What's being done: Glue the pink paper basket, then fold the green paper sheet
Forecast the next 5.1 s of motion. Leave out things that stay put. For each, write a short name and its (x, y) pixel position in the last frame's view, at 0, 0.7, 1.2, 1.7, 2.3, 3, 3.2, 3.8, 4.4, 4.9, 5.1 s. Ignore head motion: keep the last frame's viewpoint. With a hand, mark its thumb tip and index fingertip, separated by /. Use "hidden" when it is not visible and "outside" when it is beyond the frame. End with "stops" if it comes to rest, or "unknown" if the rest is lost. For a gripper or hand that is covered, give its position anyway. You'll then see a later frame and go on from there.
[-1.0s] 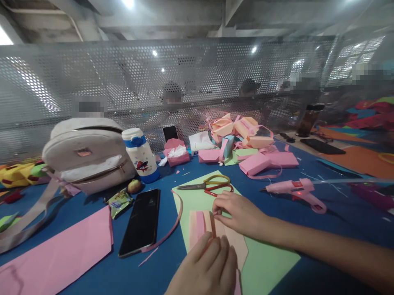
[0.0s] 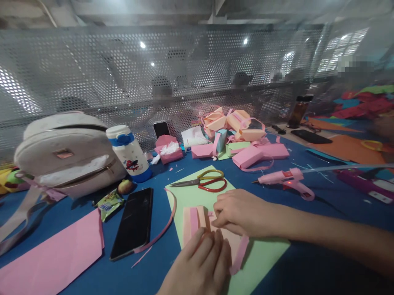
pink hot glue gun: (288, 177) (288, 177) (291, 177) (258, 188) (227, 191) (228, 191) (228, 192) (228, 189) (227, 190) (227, 190) (229, 194)
left hand: (225, 261)/(227, 242) (226, 263)/(234, 246) (225, 264)/(235, 248) (223, 262)/(229, 245) (222, 257)/(226, 244) stops
right hand: (220, 223)/(225, 232) (265, 226)/(250, 221) (300, 195)/(292, 191) (263, 198)/(263, 205) (233, 200)/(230, 195) (235, 202)/(231, 195) (234, 202)/(231, 199) (234, 200)/(231, 197) (235, 203)/(233, 200) stops

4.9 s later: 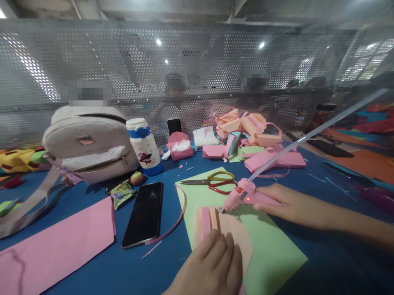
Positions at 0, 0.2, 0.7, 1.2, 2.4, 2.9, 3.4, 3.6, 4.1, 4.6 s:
pink hot glue gun: (244, 193) (245, 197) (244, 196) (247, 194) (257, 188) (314, 180) (326, 189) (331, 192) stops
left hand: (236, 263)/(238, 247) (236, 261)/(239, 247) (237, 263)/(239, 247) (237, 261)/(239, 247) (237, 263)/(240, 248) (242, 266)/(243, 248) (242, 267)/(245, 250) stops
right hand: (253, 207)/(247, 203) (252, 209)/(246, 204) (252, 208)/(246, 202) (253, 207)/(247, 201) (261, 201)/(265, 210) (311, 189)/(310, 199) (321, 200)/(321, 207) (327, 201)/(321, 206) (351, 220)/(348, 205) (245, 211)/(228, 201)

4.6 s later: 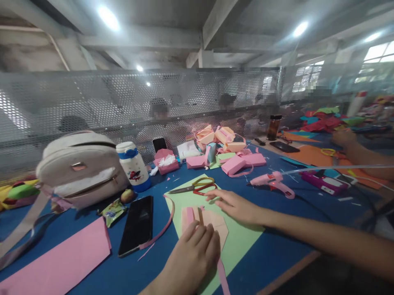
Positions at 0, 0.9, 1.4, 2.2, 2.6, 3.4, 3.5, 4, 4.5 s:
right hand: (216, 202)/(205, 198) (203, 205)/(199, 206) (203, 208)/(205, 209) (204, 209)/(206, 214) (205, 206)/(205, 211) (205, 207)/(206, 209) (206, 206)/(207, 209) (206, 203)/(212, 210) (207, 203)/(206, 208)

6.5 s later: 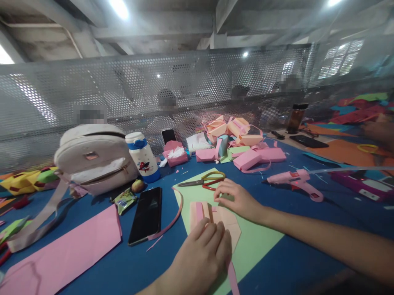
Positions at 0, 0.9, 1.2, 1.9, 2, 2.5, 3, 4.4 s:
peach and pink paper basket: (212, 222) (213, 226) (213, 228) (210, 225) (209, 222) (203, 213) (178, 197) (177, 196)
left hand: (224, 247)/(230, 233) (229, 261)/(212, 198) (205, 257)/(190, 195) (200, 231)/(198, 214) (201, 231)/(194, 205) (202, 228)/(183, 190) (186, 208)/(155, 181) (181, 208)/(156, 182)
right hand: (215, 199)/(217, 202) (216, 195)/(218, 199) (217, 193)/(219, 198) (223, 182)/(229, 195) (223, 181)/(227, 191) (220, 186)/(222, 187) (220, 185)/(224, 187) (204, 205)/(203, 207)

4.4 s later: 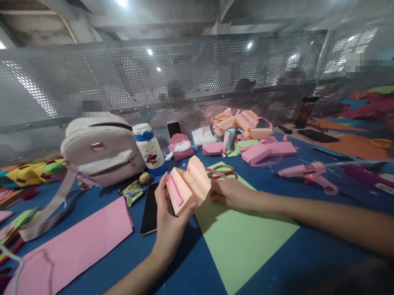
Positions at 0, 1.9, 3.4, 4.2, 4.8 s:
peach and pink paper basket: (188, 188) (194, 191) (208, 205) stops
left hand: (195, 199)/(167, 173) (198, 204)/(171, 174) (204, 213)/(194, 190) (203, 214)/(196, 190) (200, 212)/(193, 188)

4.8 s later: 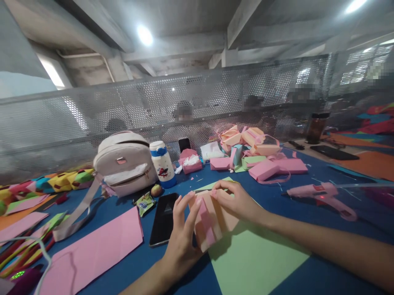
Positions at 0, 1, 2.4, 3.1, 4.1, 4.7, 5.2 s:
peach and pink paper basket: (214, 217) (214, 215) (193, 198) (196, 199) (197, 200) (200, 199) (205, 222)
left hand: (206, 226)/(200, 201) (210, 229)/(197, 197) (198, 208)/(173, 183) (202, 210)/(178, 183) (201, 209)/(179, 183) (204, 213)/(181, 183) (197, 198)/(190, 175)
right hand: (214, 193)/(214, 196) (216, 184)/(217, 197) (209, 216)/(210, 221) (209, 214)/(212, 223) (210, 212)/(219, 228) (212, 207)/(215, 221) unknown

